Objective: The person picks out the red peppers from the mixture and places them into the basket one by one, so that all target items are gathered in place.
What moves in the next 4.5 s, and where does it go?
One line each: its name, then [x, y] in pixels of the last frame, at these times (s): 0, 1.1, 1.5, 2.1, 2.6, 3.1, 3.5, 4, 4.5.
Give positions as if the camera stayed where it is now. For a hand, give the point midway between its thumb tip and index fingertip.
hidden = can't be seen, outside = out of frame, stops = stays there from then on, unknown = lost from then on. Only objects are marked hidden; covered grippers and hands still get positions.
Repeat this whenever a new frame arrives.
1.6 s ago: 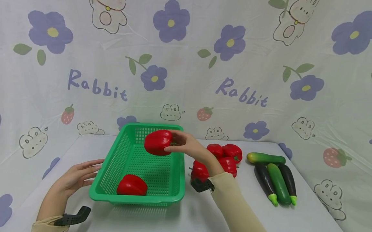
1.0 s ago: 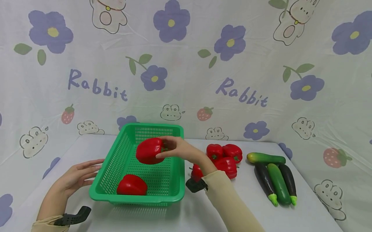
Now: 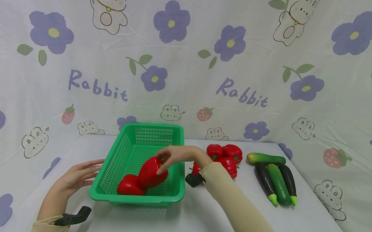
red bell pepper: [152, 173] [152, 179] [152, 182] [153, 187] [154, 185] stops
right hand: [162, 162] [164, 170] [165, 173] [164, 176] [161, 171] [161, 163] [165, 156] [176, 150] [188, 149]

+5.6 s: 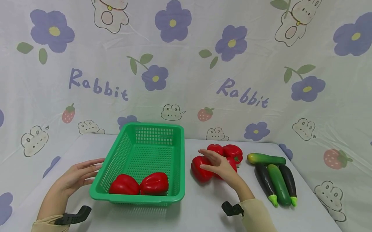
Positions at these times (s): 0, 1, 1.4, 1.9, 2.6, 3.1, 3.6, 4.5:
red bell pepper: [202, 168] [200, 169] [199, 169] [199, 169] [199, 168] [199, 163] [198, 156] [197, 147]
right hand: [203, 154] [202, 157] [202, 158] [201, 159] [201, 157] [201, 153] [200, 147] [200, 138]

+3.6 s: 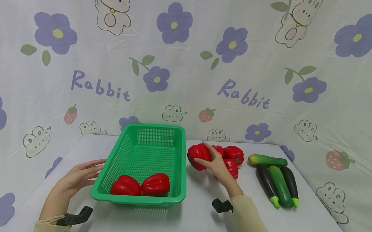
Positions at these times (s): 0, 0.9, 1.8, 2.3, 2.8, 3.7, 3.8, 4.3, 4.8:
red bell pepper: [199, 157] [198, 147] [191, 140] [184, 138] [177, 137] [166, 137] [164, 138] [160, 140] [158, 147]
right hand: [202, 148] [201, 139] [194, 132] [188, 131] [182, 130] [170, 130] [169, 130] [165, 132] [163, 138]

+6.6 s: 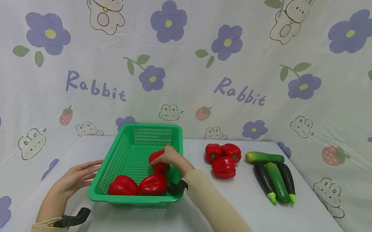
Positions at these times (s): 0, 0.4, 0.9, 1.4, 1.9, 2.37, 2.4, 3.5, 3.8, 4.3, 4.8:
right hand: [162, 155] [161, 158] [161, 153] [163, 148] [166, 146] [175, 145] [176, 145] [200, 146] [205, 147] [215, 149] [222, 150]

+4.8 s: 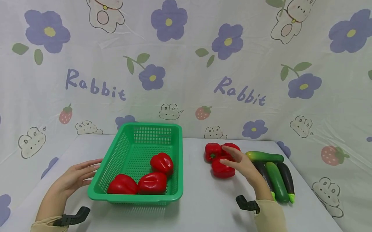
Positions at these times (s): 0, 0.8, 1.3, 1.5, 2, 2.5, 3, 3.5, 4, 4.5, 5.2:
red bell pepper: [223, 168] [224, 166] [226, 167] [226, 166] [225, 166] [224, 165] [221, 158] [213, 151] [205, 146] [196, 142] [180, 137]
right hand: [222, 150] [226, 153] [228, 155] [229, 156] [230, 157] [229, 156] [225, 150] [219, 144] [212, 139] [203, 135] [188, 132]

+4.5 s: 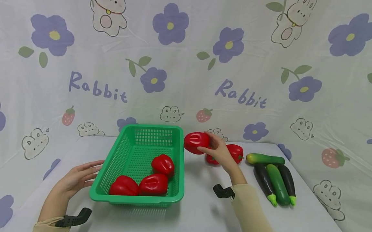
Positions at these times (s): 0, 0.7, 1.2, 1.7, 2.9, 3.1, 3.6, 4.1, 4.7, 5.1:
red bell pepper: [197, 143] [181, 138] [169, 137] [159, 138] [143, 151] [142, 154] [139, 162] [137, 166] [137, 168] [133, 171]
right hand: [204, 137] [189, 134] [179, 132] [169, 132] [154, 143] [152, 146] [150, 153] [148, 156] [148, 159] [146, 161]

